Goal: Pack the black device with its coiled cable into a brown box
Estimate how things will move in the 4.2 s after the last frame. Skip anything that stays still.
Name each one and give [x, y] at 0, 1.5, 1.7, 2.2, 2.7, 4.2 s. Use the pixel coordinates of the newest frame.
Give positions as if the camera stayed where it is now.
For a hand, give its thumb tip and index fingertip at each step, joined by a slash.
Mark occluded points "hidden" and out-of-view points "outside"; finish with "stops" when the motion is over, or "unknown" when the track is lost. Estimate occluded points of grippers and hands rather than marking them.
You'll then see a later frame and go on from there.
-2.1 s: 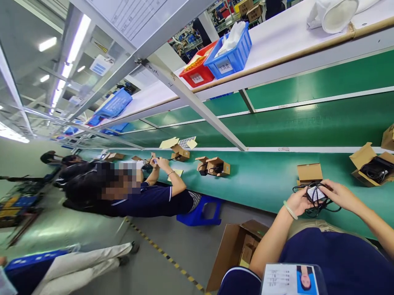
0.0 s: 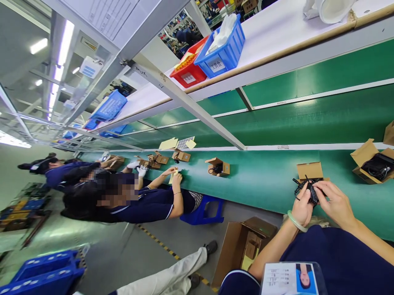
black device with coiled cable: [310, 192] [308, 183] [309, 182] [308, 183] [308, 183] [301, 178]
small white sticker label: hidden hidden hidden hidden [309, 187] [341, 190]
left hand: [310, 190]/[312, 182] [308, 186]/[312, 179] [308, 185]/[312, 179] [307, 184]/[308, 179] [308, 185]/[308, 179] [295, 178]/[297, 171]
right hand: [317, 192]/[312, 188] [315, 182]/[312, 194] [314, 185]/[315, 196] [315, 181]/[311, 192] [310, 186]/[312, 195] [342, 199]/[337, 192]

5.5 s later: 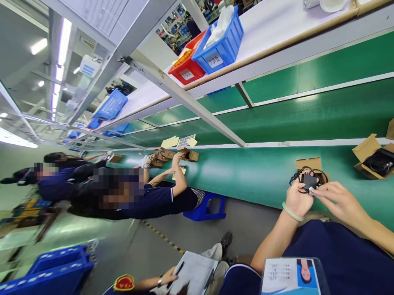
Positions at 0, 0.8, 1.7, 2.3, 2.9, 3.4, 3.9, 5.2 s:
small white sticker label: [312, 191] hidden [313, 189] [310, 189] [318, 190] [319, 188] [328, 178] hidden
left hand: [307, 185]/[309, 172] [309, 184]/[313, 169] [310, 184]/[313, 170] [310, 181]/[313, 171] [312, 180]/[313, 170] [308, 179]/[311, 169] [304, 177]/[309, 168] [303, 175]/[310, 168]

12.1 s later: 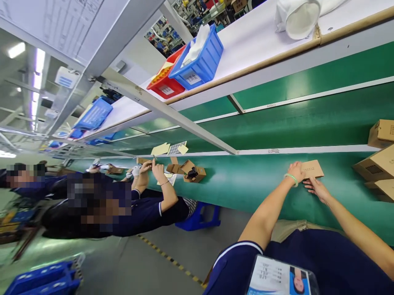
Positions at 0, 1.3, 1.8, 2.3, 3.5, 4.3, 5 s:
small brown cardboard box: [311, 170] [297, 193] [294, 191] [296, 191] [294, 190] [293, 194] [294, 186]
black device with coiled cable: hidden hidden [290, 198] [290, 198] [290, 198] [288, 203] [285, 213]
left hand: [304, 174]/[303, 166] [292, 192]/[293, 192] [285, 186]/[286, 183] [294, 191]/[291, 189] [285, 191]/[284, 196] [286, 191]/[286, 196] [302, 195]/[299, 187]
right hand: [310, 181]/[307, 184] [309, 191]/[308, 191] [306, 182]/[302, 179] unknown

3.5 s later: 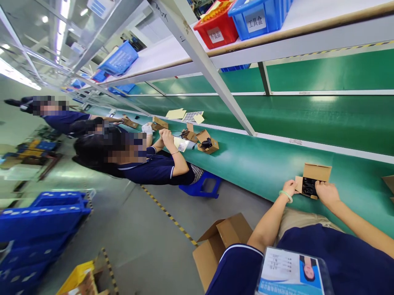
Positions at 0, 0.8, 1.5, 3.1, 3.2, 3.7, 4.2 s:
small brown cardboard box: [314, 181] [315, 184] [317, 177] hidden [319, 180] [324, 181] [324, 181]
black device with coiled cable: [310, 188] [311, 190] [327, 197] [328, 188] [331, 187] [325, 182] [320, 180]
left hand: [299, 181]/[297, 186] [300, 181]/[299, 186] [319, 188]/[317, 180] unknown
right hand: [320, 187]/[317, 187] [319, 186]/[321, 189] [329, 190]/[328, 190] [335, 186]/[337, 181] [336, 186]/[338, 180] [331, 175]/[327, 173] [325, 181]/[319, 177]

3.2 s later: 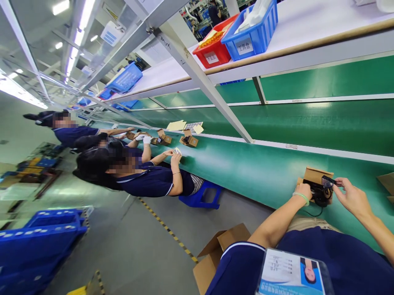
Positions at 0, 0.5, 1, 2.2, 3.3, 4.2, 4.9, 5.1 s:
black device with coiled cable: [325, 188] [318, 183] [313, 182] [315, 185] stops
small white sticker label: hidden hidden hidden hidden hidden [316, 185] [340, 178] hidden
left hand: [318, 194]/[314, 193] [314, 174]/[321, 176] [302, 170]/[315, 175] [307, 175]/[318, 183] [309, 172]/[315, 184] [308, 170]/[316, 181] [301, 171]/[316, 179] [305, 173]/[326, 180]
right hand: [333, 186]/[334, 181] [325, 176]/[323, 175] [320, 182]/[315, 179] [320, 180]/[317, 178] [315, 185]/[319, 189] [318, 186]/[321, 193] [343, 193]/[336, 182] [321, 190]/[313, 181]

